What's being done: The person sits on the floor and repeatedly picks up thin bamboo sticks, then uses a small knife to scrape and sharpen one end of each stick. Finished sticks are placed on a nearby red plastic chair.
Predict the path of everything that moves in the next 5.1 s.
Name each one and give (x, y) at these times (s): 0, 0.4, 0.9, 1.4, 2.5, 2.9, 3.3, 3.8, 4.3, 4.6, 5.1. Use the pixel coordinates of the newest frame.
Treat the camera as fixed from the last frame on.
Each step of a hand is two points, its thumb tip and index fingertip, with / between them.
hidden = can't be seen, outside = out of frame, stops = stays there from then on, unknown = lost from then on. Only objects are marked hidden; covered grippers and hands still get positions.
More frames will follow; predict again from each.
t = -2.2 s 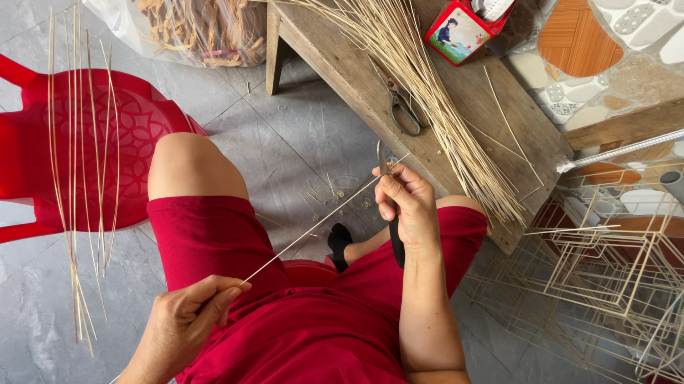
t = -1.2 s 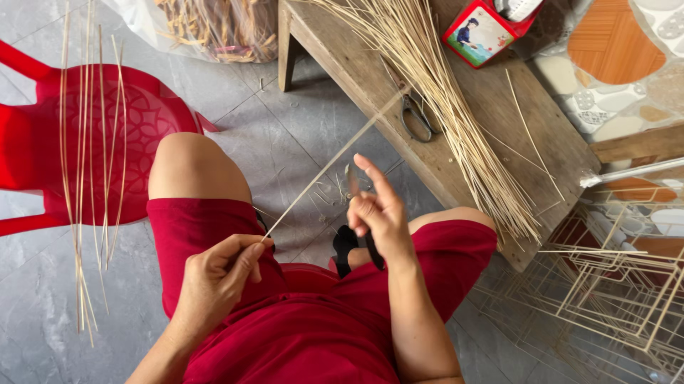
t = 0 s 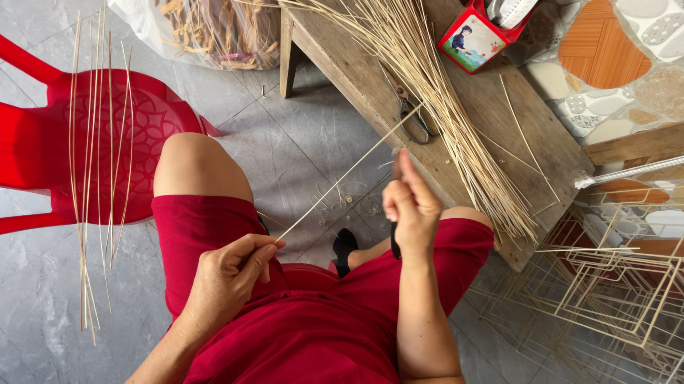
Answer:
small black-handled knife: (395, 205) (370, 223) (352, 228) (342, 240) (348, 239) (374, 224) (358, 230) (394, 211) (418, 192) (411, 197) (338, 229)
thin bamboo stick: (280, 239) (204, 208) (208, 192) (212, 177) (357, 193) (339, 208) (318, 220) (292, 239) (249, 253) (249, 238) (306, 215)
left hand: (270, 250)/(279, 245) (204, 193)/(217, 188) (21, 131)/(33, 124) (266, 189)/(272, 176) (292, 245)/(296, 235) (261, 266)/(270, 251) (271, 266)/(274, 244) (251, 272)/(251, 262) (213, 279)/(214, 269) (224, 263)/(231, 256) (272, 252)/(280, 248)
right hand: (396, 181)/(401, 157) (367, 184)/(367, 168) (345, 202)/(332, 189) (335, 216)/(325, 184) (332, 222)/(325, 207) (362, 202)/(353, 193) (345, 211)/(337, 197) (388, 183)/(379, 173) (424, 157)/(416, 151) (415, 163)/(409, 144) (323, 214)/(313, 199)

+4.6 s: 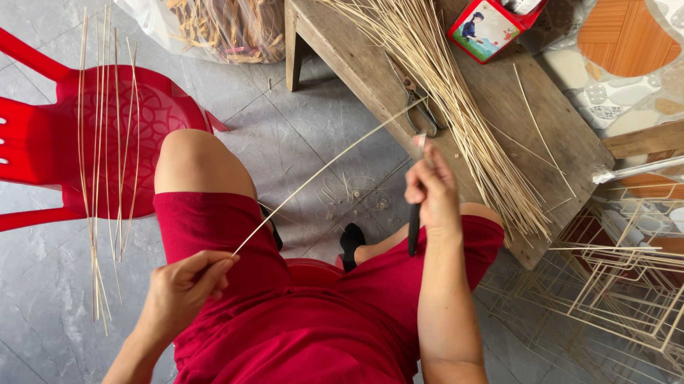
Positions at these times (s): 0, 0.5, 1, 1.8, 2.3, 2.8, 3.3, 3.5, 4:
small black-handled knife: (416, 195) (340, 228) (352, 219) (362, 213) (348, 222) (370, 209) (390, 200) (385, 203) (371, 217)
thin bamboo stick: (251, 237) (307, 214) (294, 231) (275, 246) (263, 267) (244, 270) (214, 276) (232, 259) (260, 268)
left hand: (226, 263)/(234, 255) (274, 252)/(282, 248) (261, 261)/(269, 258) (263, 260)/(272, 253) (281, 246)/(291, 242) (260, 256)/(269, 250) (232, 260)/(239, 254) (245, 246)/(252, 242) (300, 235)/(305, 230)
right hand: (420, 160)/(414, 140) (324, 213)/(314, 198) (337, 197)/(328, 192) (348, 191)/(339, 184) (332, 200)/(323, 198) (360, 181)/(352, 176) (382, 167)/(376, 157) (371, 172)/(366, 159) (364, 191)/(352, 173)

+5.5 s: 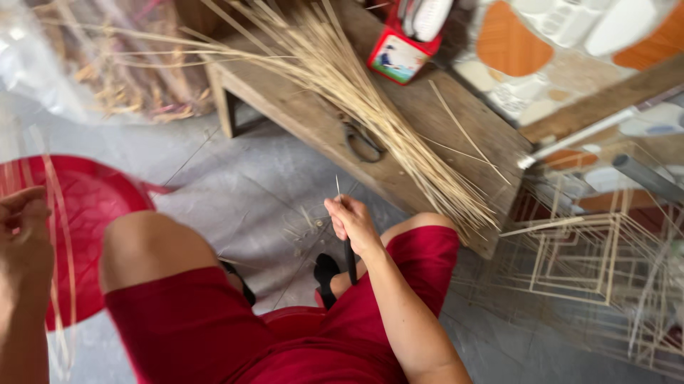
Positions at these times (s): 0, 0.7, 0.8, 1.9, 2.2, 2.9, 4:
small black-handled knife: (345, 230) (426, 147) (420, 148) (459, 145) (380, 167) (373, 216) (328, 315)
thin bamboo stick: hidden hidden hidden (445, 84) (393, 133) (259, 259) (281, 309)
left hand: (38, 203)/(41, 196) (254, 174)/(257, 167) (258, 174)/(261, 167) (245, 178)/(247, 171) (276, 219)/(283, 204) (258, 266)/(268, 259) (269, 325)/(279, 316)
right hand: (328, 201)/(332, 208) (414, 125)/(413, 125) (406, 125)/(409, 126) (458, 111)/(459, 108) (362, 151)/(358, 147) (357, 194)/(349, 181) (302, 298)/(291, 286)

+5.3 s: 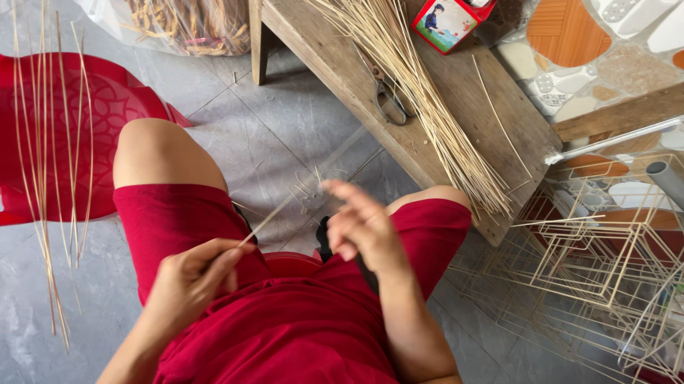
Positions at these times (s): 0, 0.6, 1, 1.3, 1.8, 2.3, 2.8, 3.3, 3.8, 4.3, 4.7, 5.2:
small black-handled knife: (355, 245) (349, 231) (385, 213) (339, 262) (311, 253) (341, 234) (315, 259) (340, 235) (358, 227) (377, 215) (387, 208) (406, 197)
thin bamboo stick: (240, 245) (257, 259) (194, 276) (48, 198) (162, 179) (229, 208) (283, 225) (261, 246) (235, 269) (228, 273) (224, 277) (210, 280)
left hand: (234, 253)/(250, 249) (251, 262)/(265, 265) (209, 260)/(230, 247) (11, 210)/(26, 185) (192, 186)/(193, 166) (240, 247)/(238, 219) (266, 244)/(274, 232) (242, 261)/(256, 251) (233, 275)/(246, 259) (220, 283)/(233, 262) (211, 291)/(224, 268) (193, 299)/(206, 280)
right hand: (338, 217)/(327, 188) (335, 206)/(327, 196) (384, 176)/(375, 164) (327, 241)/(308, 232) (296, 225)/(286, 189) (330, 201)/(319, 174) (292, 238)/(282, 219) (322, 212)/(314, 197) (343, 199)/(335, 186) (366, 183)/(358, 171) (377, 174)/(370, 162) (404, 160)/(398, 150)

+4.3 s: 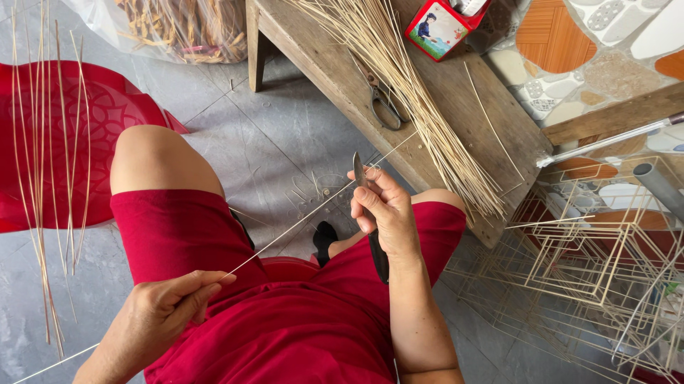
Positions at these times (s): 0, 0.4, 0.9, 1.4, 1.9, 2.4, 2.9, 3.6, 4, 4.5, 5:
small black-handled knife: (371, 218) (380, 210) (398, 200) (418, 191) (413, 195) (334, 215) (333, 212) (387, 194) (365, 195) (338, 221) (328, 220)
thin bamboo stick: (224, 278) (220, 282) (206, 286) (204, 277) (152, 265) (202, 251) (209, 252) (171, 244) (31, 213) (7, 133) hidden
left hand: (216, 288)/(229, 268) (208, 296)/(220, 274) (190, 305)/(203, 286) (178, 304)/(186, 286) (144, 283)/(152, 264) (189, 267)/(198, 255) (199, 265)/(208, 256) (162, 258)/(175, 248) (54, 218)/(64, 202) (17, 179)/(20, 172) (47, 146)/(32, 129)
right hand: (359, 187)/(351, 175) (369, 177)/(363, 166) (396, 163)/(390, 154) (419, 151)/(425, 127) (416, 148)/(413, 131) (320, 185)/(328, 142) (323, 184)/(319, 154) (396, 153)/(400, 132) (358, 153)/(354, 141) (317, 201)/(314, 203) (312, 207)/(314, 210)

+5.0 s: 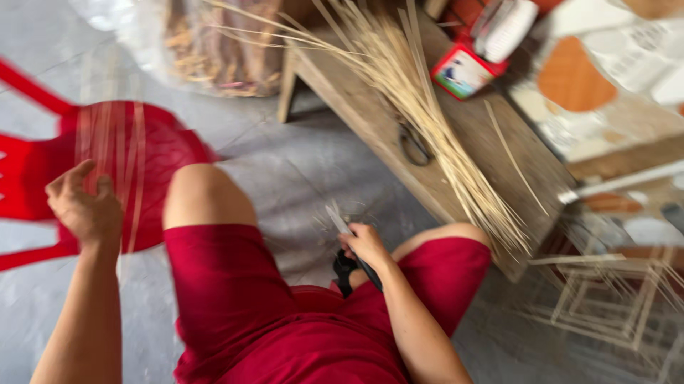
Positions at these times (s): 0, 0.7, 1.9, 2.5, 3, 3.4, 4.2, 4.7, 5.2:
small black-handled knife: (355, 249) (466, 159) (493, 150) (426, 174) (380, 222) (397, 222) (394, 226) (367, 231) (361, 250)
thin bamboo stick: hidden hidden (463, 92) (399, 154) (332, 219) (322, 233) (293, 202) (291, 242) (326, 228)
left hand: (104, 181)/(93, 166) (296, 159)/(301, 154) (299, 161)/(301, 156) (308, 186)/(317, 174) (339, 218)/(342, 219) (313, 240)/(319, 241) (281, 226)/(288, 212) (305, 230)/(315, 212) (324, 234)/(330, 233)
right hand: (340, 235)/(341, 238) (462, 138)/(467, 139) (485, 136)/(487, 136) (415, 157)/(415, 146) (361, 208)/(362, 201) (377, 200)/(382, 190) (397, 179)/(378, 187) (359, 210)/(348, 202) (359, 247)/(350, 212)

